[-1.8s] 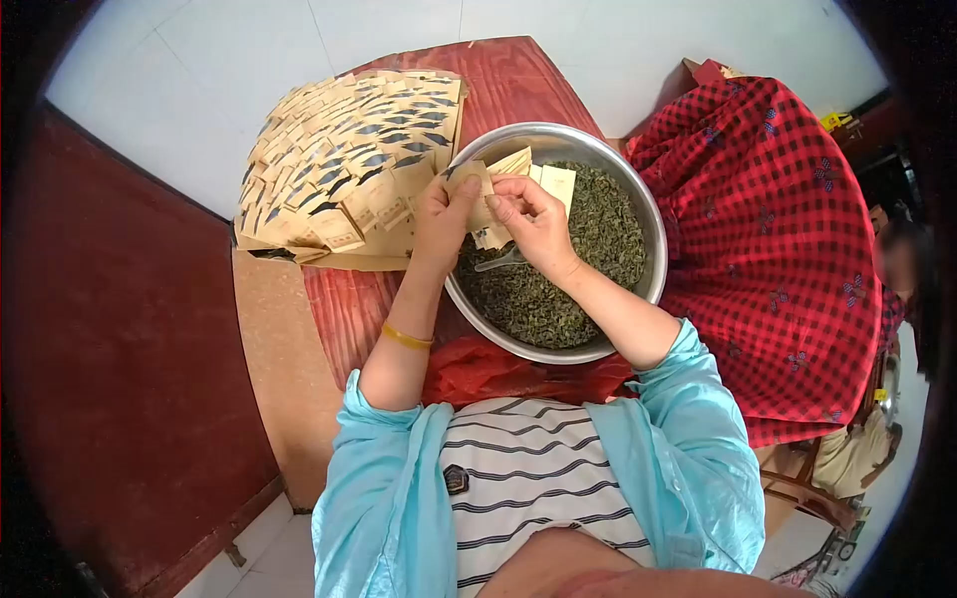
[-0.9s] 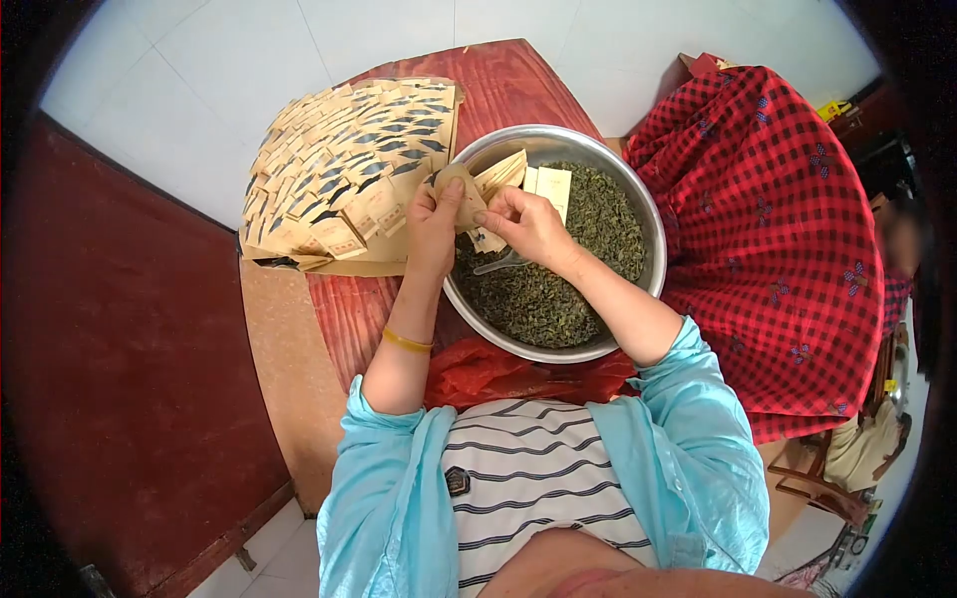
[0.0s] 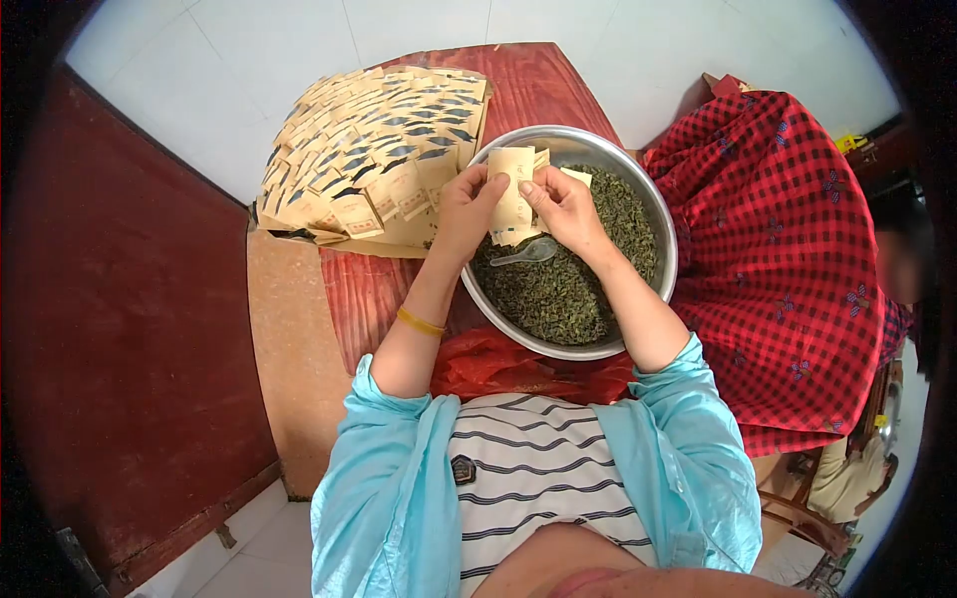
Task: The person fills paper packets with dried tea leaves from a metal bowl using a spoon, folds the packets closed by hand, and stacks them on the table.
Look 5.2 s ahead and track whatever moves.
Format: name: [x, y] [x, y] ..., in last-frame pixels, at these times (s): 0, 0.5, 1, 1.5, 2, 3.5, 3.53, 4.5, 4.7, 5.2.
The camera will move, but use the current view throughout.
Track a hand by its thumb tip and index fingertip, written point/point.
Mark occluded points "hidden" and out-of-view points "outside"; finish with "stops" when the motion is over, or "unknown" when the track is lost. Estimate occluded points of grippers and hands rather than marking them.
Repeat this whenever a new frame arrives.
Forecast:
kraft paper tea packet: [511, 187] [519, 211] [524, 197] [531, 197] [423, 182] [395, 203] stops
kraft paper tea packet: hidden hidden hidden hidden hidden [560, 204] [560, 204] [529, 196] [525, 212] [509, 199]
clear plastic spoon: [529, 253] [529, 253] [529, 253] [529, 253] [533, 255] [549, 257] [549, 255] [542, 259] stops
left hand: [502, 174]/[509, 177] [516, 190]/[518, 193] [546, 208]/[534, 181] [517, 193]/[516, 189] [526, 274]/[523, 266] [537, 257]/[536, 253] [536, 251]/[536, 248] [522, 208]/[507, 178] [518, 193]/[536, 198] [509, 214]/[521, 202]
right hand: [519, 187]/[524, 195] [538, 176]/[540, 186] [543, 172]/[537, 177] [545, 186]/[544, 175] [440, 160]/[439, 150] [571, 183]/[571, 162] [571, 185]/[570, 163] [546, 161]/[539, 162] [548, 167]/[542, 163] [546, 183]/[537, 167]

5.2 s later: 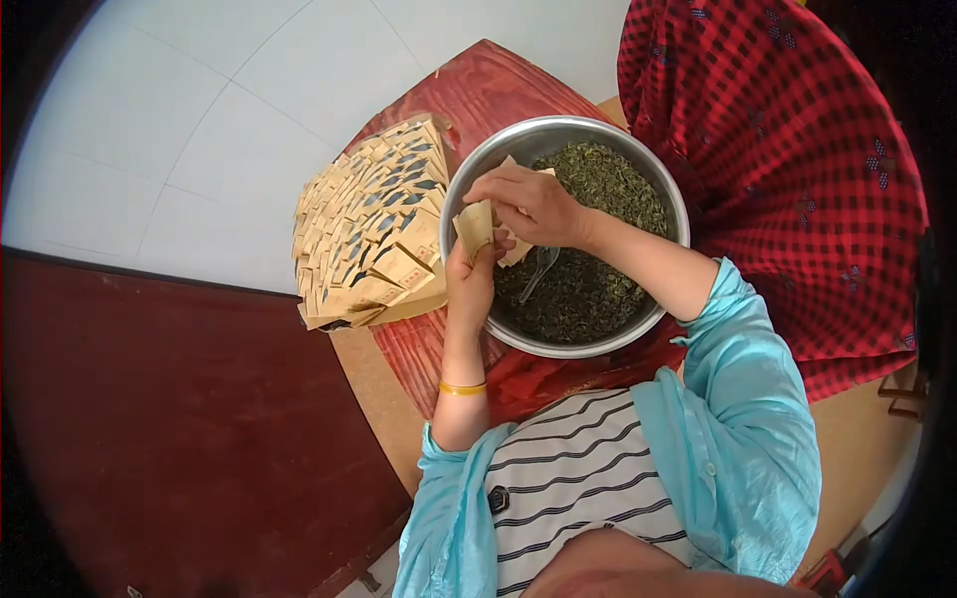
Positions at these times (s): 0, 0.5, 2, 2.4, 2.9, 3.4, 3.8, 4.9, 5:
kraft paper tea packet: [476, 230] [473, 236] [468, 234] [466, 235] [468, 234] [491, 237] stops
clear plastic spoon: [543, 265] [543, 265] [543, 265] [540, 249] [535, 226] [530, 202] [498, 213] [538, 247] [541, 249]
left hand: [488, 240]/[494, 223] [491, 240]/[493, 223] [481, 236]/[467, 220] [480, 236]/[460, 218] [485, 235]/[465, 217] [511, 243]/[483, 218] [521, 247]/[492, 221] [510, 241]/[480, 217] [513, 240]/[483, 217]
right hand: [493, 203]/[474, 196] [496, 212]/[472, 204] [519, 236]/[508, 232] [538, 266]/[536, 259] [520, 265]/[522, 260] [516, 162]/[528, 179] [502, 186]/[506, 180] [521, 249]/[532, 254] [520, 216]/[529, 224]

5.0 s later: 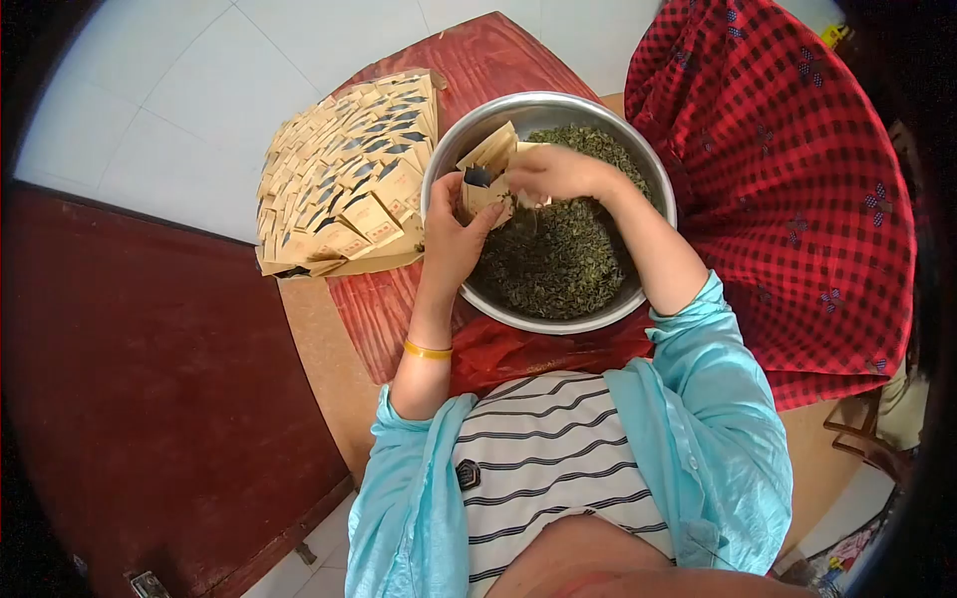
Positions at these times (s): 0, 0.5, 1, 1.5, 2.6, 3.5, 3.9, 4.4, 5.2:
clear plastic spoon: [525, 220] [493, 175] [500, 172] [507, 169] [505, 248] stops
left hand: [499, 205]/[471, 177] [505, 212]/[476, 183] [506, 214]/[478, 184] [503, 210]/[484, 181] [502, 213]/[486, 174] [517, 209]/[508, 189] [511, 202]/[510, 186] [505, 196]/[508, 186] [500, 197]/[508, 194]
right hand: [509, 183]/[515, 193] [501, 149]/[504, 143] [493, 170]/[496, 163] [521, 131]/[523, 127] [498, 173]/[495, 162] [486, 197]/[489, 203] [491, 183]/[501, 191] [487, 186]/[493, 191] [494, 186]/[505, 184]

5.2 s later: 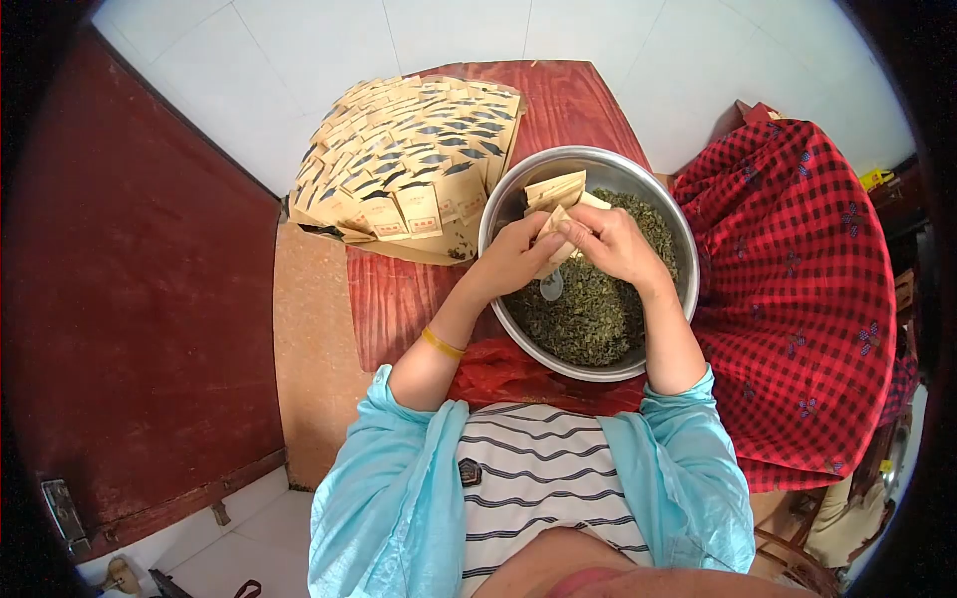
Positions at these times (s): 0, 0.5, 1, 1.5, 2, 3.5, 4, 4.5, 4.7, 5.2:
kraft paper tea packet: [555, 239] [553, 251] [542, 233] [541, 229] [540, 237] [549, 227] [548, 217] [553, 227] [548, 241] [544, 241]
left hand: [562, 236]/[566, 235] [556, 227]/[557, 236] [535, 209]/[544, 218] [543, 216]/[545, 210] [543, 219]/[543, 219] [540, 209]/[539, 198] [550, 221]/[558, 211] [542, 226]/[538, 225] [533, 235]/[530, 232] [533, 230]/[529, 230]
right hand: [564, 225]/[571, 226] [560, 222]/[565, 217] [567, 209]/[571, 194] [552, 221]/[568, 230] [553, 221]/[573, 230] [559, 218]/[572, 234] [561, 207]/[569, 211] [565, 205]/[564, 206] [558, 214]/[560, 219] [557, 217]/[566, 218]

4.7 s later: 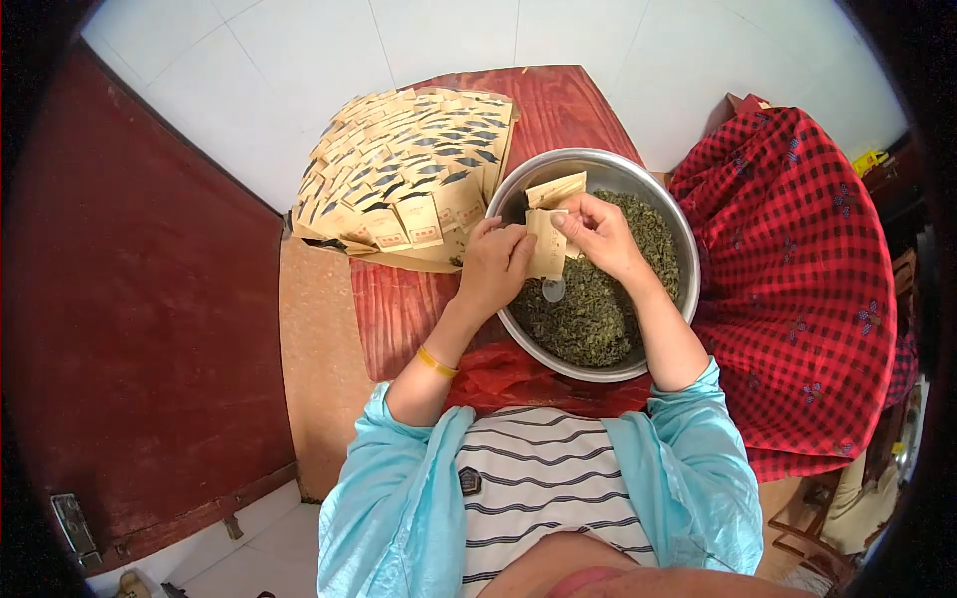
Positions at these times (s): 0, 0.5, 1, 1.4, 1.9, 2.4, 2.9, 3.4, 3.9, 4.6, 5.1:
kraft paper tea packet: [546, 244] [542, 245] [541, 237] [547, 225] [534, 238] [435, 195] [368, 229] [388, 230] stops
kraft paper tea packet: hidden hidden hidden hidden hidden hidden hidden [588, 237] [587, 229] [569, 203] [550, 215]
left hand: [530, 239]/[528, 236] [531, 233]/[527, 234] [529, 228]/[527, 225] [539, 234]/[531, 217] [527, 230]/[527, 217] [411, 186]/[412, 194] [346, 221]/[339, 216] [351, 208]/[335, 187] [561, 248]/[558, 232] [558, 242]/[541, 189] [546, 251]/[529, 197]
right hand: [554, 217]/[556, 222] [553, 219]/[562, 221] [553, 213]/[561, 222] [562, 205]/[577, 215] [561, 204]/[562, 185] [554, 209]/[548, 200] [554, 209]/[547, 198] [577, 188]/[572, 178] [596, 211]/[588, 198] [589, 191]/[586, 175] [577, 189]/[567, 181]

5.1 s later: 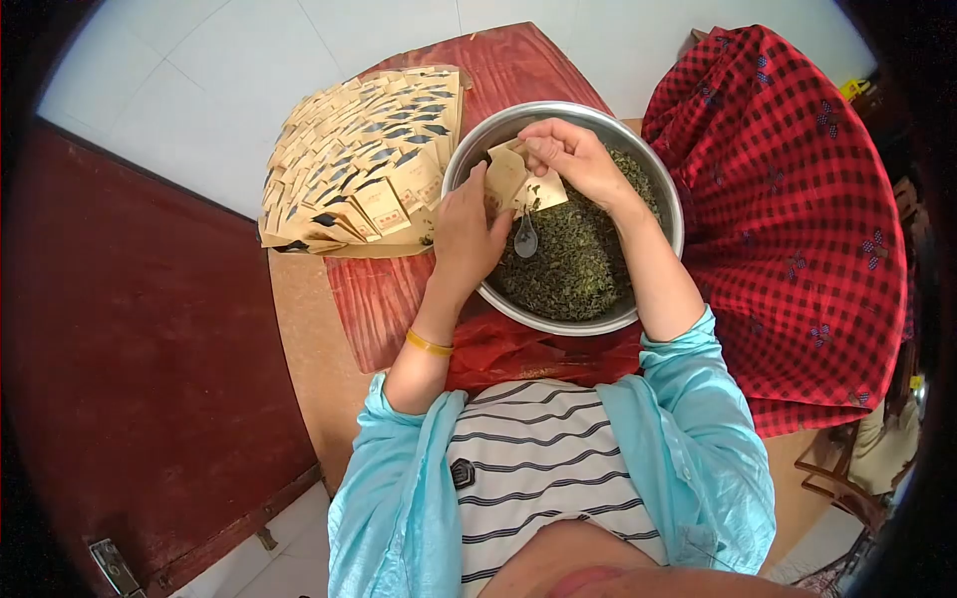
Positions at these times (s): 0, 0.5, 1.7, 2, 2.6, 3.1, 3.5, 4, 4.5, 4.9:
kraft paper tea packet: [505, 178] [506, 194] [507, 202] [510, 204] [520, 211] [518, 204] stops
clear plastic spoon: [525, 236] [525, 236] [525, 236] [525, 236] [525, 236] [525, 236] [525, 236] [539, 223] [555, 208] [529, 184]
left hand: [509, 216]/[481, 163] [515, 220]/[488, 167] [517, 223]/[492, 178] [517, 225]/[497, 186] [519, 233]/[510, 183] [518, 228]/[504, 190] stops
right hand: [529, 146]/[518, 139] [512, 170]/[500, 169] [520, 189]/[509, 190] [528, 197]/[515, 193] [523, 208]/[527, 211] [519, 197]/[518, 206] [526, 202]/[544, 201] [555, 175]/[556, 171] [545, 175]/[552, 189] [532, 152]/[535, 156]

